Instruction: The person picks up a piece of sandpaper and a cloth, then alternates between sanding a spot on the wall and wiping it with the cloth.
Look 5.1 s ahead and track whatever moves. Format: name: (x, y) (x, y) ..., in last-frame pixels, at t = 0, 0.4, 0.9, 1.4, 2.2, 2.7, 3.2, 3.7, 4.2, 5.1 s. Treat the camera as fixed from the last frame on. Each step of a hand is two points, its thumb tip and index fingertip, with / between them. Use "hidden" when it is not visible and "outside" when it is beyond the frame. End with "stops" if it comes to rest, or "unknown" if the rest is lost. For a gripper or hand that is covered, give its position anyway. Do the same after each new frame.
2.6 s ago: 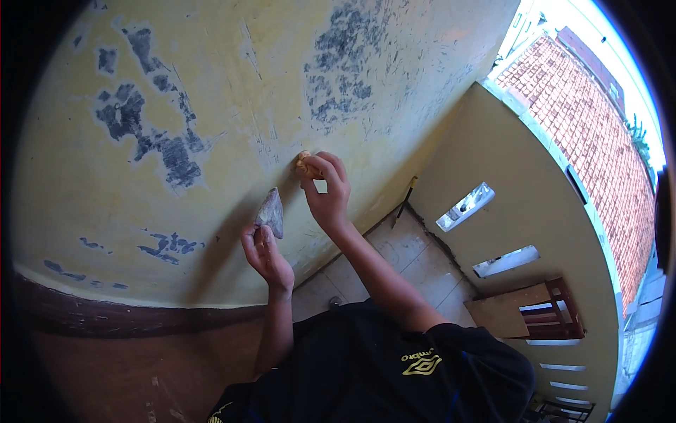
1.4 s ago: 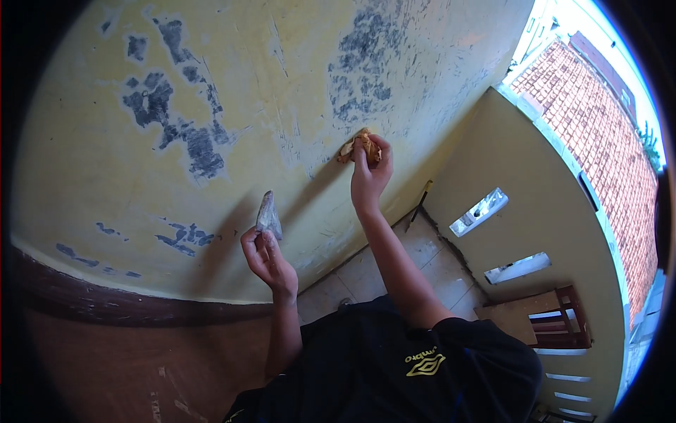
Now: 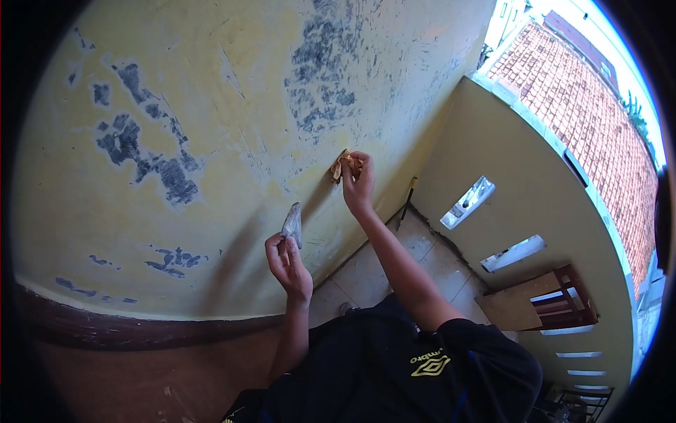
crumpled orange cloth: (344, 166) (318, 161) (355, 232) (412, 231) (507, 83) (504, 88) stops
folded gray sandpaper: (293, 225) (291, 233) (312, 230) (343, 225) (457, 173) (424, 161) (399, 186) (374, 222) (368, 236) (324, 156)
left hand: (289, 240)/(287, 235) (288, 250)/(285, 245) (306, 243)/(306, 238) (333, 227)/(336, 224) (450, 174)/(450, 171) (417, 160)/(418, 158) (385, 189)/(387, 185) (362, 234)/(368, 228) (362, 250)/(364, 250) (291, 200)/(285, 190)
right hand: (344, 161)/(352, 154) (315, 158)/(324, 151) (353, 229)/(358, 221) (413, 234)/(418, 223) (506, 83)/(508, 76) (453, 126)/(443, 129) (418, 189)/(400, 182) (378, 229)/(366, 217) (375, 241)/(366, 228) (315, 165)/(321, 149)

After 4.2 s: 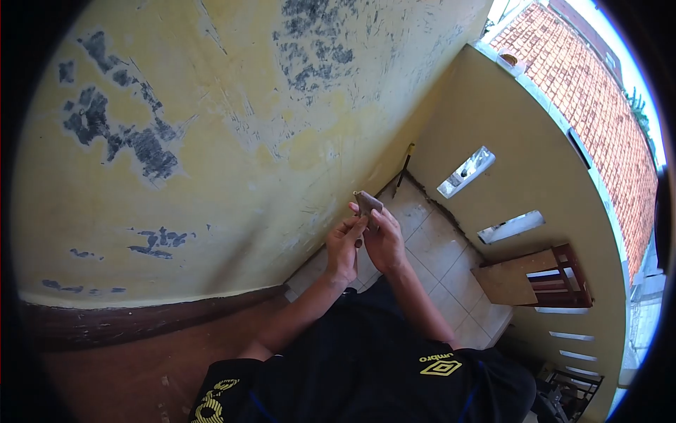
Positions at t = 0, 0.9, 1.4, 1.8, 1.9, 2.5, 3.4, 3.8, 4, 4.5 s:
folded gray sandpaper: (367, 204) (318, 118) (324, 121) (331, 111) (322, 118) (326, 112) (341, 113) (322, 123) (325, 121) (336, 117)
left hand: (360, 219)/(362, 220) (281, 167)/(274, 154) (299, 124)/(316, 110) (309, 101)/(321, 92) (310, 91)/(322, 81) (319, 91)/(335, 82) stops
right hand: (375, 211)/(365, 196) (308, 128)/(315, 111) (316, 133)/(319, 115) (315, 123)/(321, 106) (321, 126)/(324, 109) (306, 133)/(311, 115) (329, 126)/(335, 112) (315, 139)/(317, 124) (311, 137)/(313, 123) (318, 135)/(321, 119)

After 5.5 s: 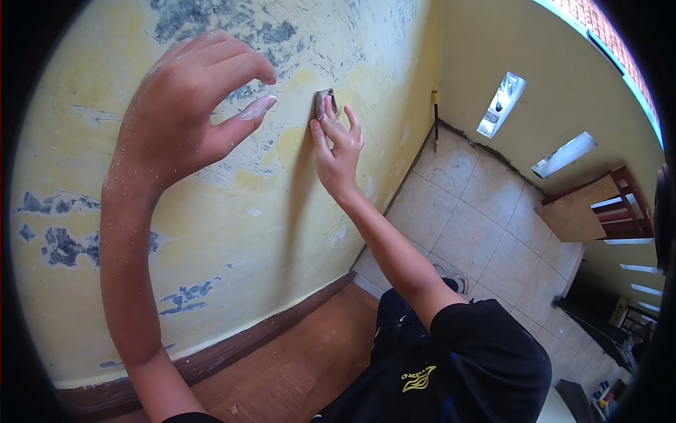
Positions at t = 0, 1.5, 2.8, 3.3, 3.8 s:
folded gray sandpaper: (325, 105) (318, 97) (353, 166) (330, 127) (301, 119)
left hand: (251, 98)/(257, 81) (240, 92)/(242, 74) unknown
right hand: (308, 133)/(310, 112) (303, 119)/(308, 99) (353, 179)/(354, 164) (327, 140)/(328, 124) (301, 136)/(295, 123)

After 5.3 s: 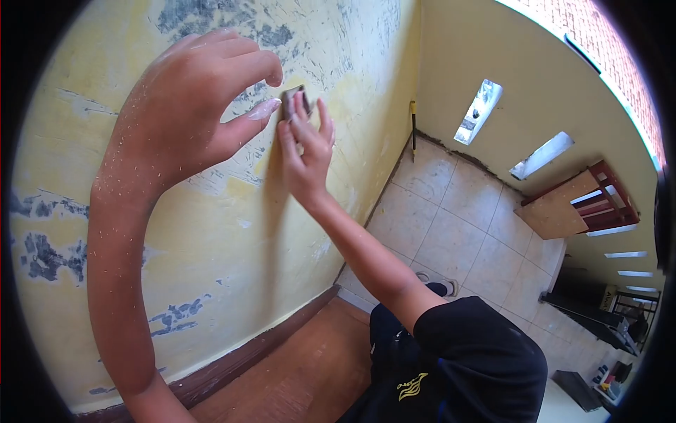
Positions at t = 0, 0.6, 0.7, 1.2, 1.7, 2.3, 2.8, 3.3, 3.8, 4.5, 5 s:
folded gray sandpaper: (295, 103) (291, 117) (282, 143) (294, 130) (296, 95) (300, 91) (305, 134) (310, 92) (300, 122) (296, 86) (301, 136)
left hand: (249, 98)/(258, 79) (249, 90)/(257, 69) (246, 92)/(254, 71) (249, 91)/(258, 66) (255, 94)/(259, 73) (251, 90)/(257, 67) (251, 97)/(255, 77) (251, 93)/(254, 73) (253, 105)/(260, 85) (255, 105)/(263, 87) (247, 81)/(252, 63)
right hand: (280, 127)/(285, 104) (278, 141)/(277, 121) (286, 158)/(282, 139) (287, 148)/(285, 128) (289, 128)/(286, 106) (286, 125)/(290, 95) (291, 163)/(295, 130) (290, 132)/(299, 94) (283, 160)/(291, 119) (274, 122)/(288, 82) (284, 171)/(295, 132)

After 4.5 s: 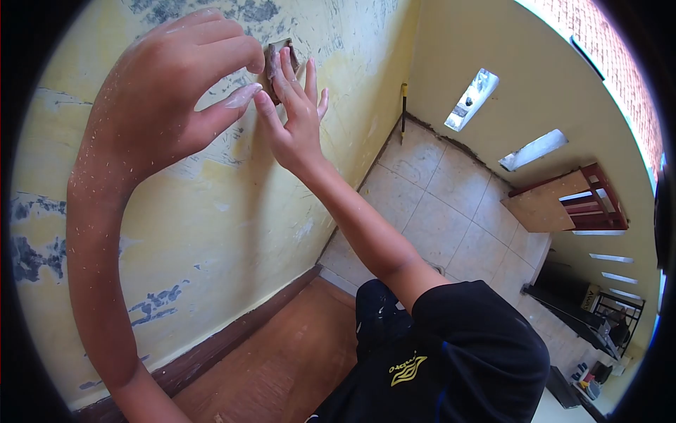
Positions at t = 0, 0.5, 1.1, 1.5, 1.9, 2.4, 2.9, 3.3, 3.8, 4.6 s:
folded gray sandpaper: (280, 63) (283, 115) (274, 100) (293, 104) (283, 82) (260, 107) (252, 123) (292, 83) (295, 84) (282, 90)
left hand: (229, 85)/(237, 65) (220, 60)/(225, 39) (221, 67)/(228, 45) (223, 69)/(230, 49) (227, 74)/(234, 52) (236, 72)/(241, 50) (224, 61)/(230, 39) (233, 77)/(234, 49) (229, 82)/(240, 52) (211, 54)/(219, 20)
right hand: (253, 101)/(272, 59) (264, 152)/(277, 111) (262, 143)/(277, 94) (274, 141)/(288, 101) (263, 117)/(282, 76) (259, 136)/(270, 95) (251, 163)/(246, 125) (258, 130)/(262, 98) (272, 124)/(283, 91) (263, 132)/(272, 93)

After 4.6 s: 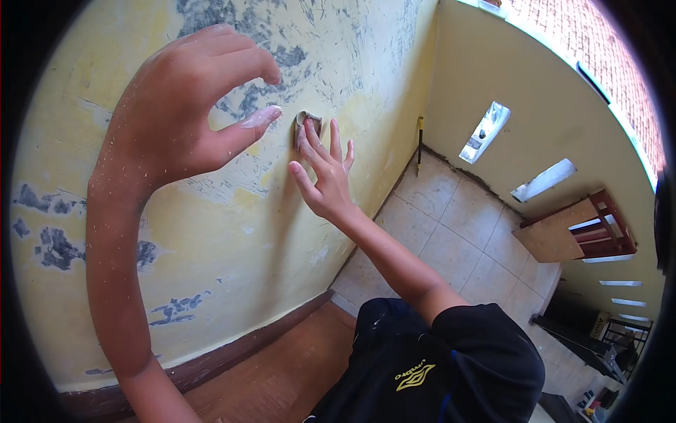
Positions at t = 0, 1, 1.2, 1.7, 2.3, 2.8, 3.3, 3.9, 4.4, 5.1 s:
folded gray sandpaper: (307, 129) (313, 109) (314, 105) (304, 144) (307, 117) (310, 91) (315, 147) (330, 123) (323, 125) (312, 119)
left hand: (253, 106)/(260, 78) (258, 111)/(269, 89) (260, 110)/(272, 86) (262, 118)/(274, 93) (260, 114)/(268, 93) (267, 135)/(274, 100) (253, 117)/(266, 96) (250, 107)/(265, 88) (264, 123)/(279, 105) (257, 113)/(273, 93)

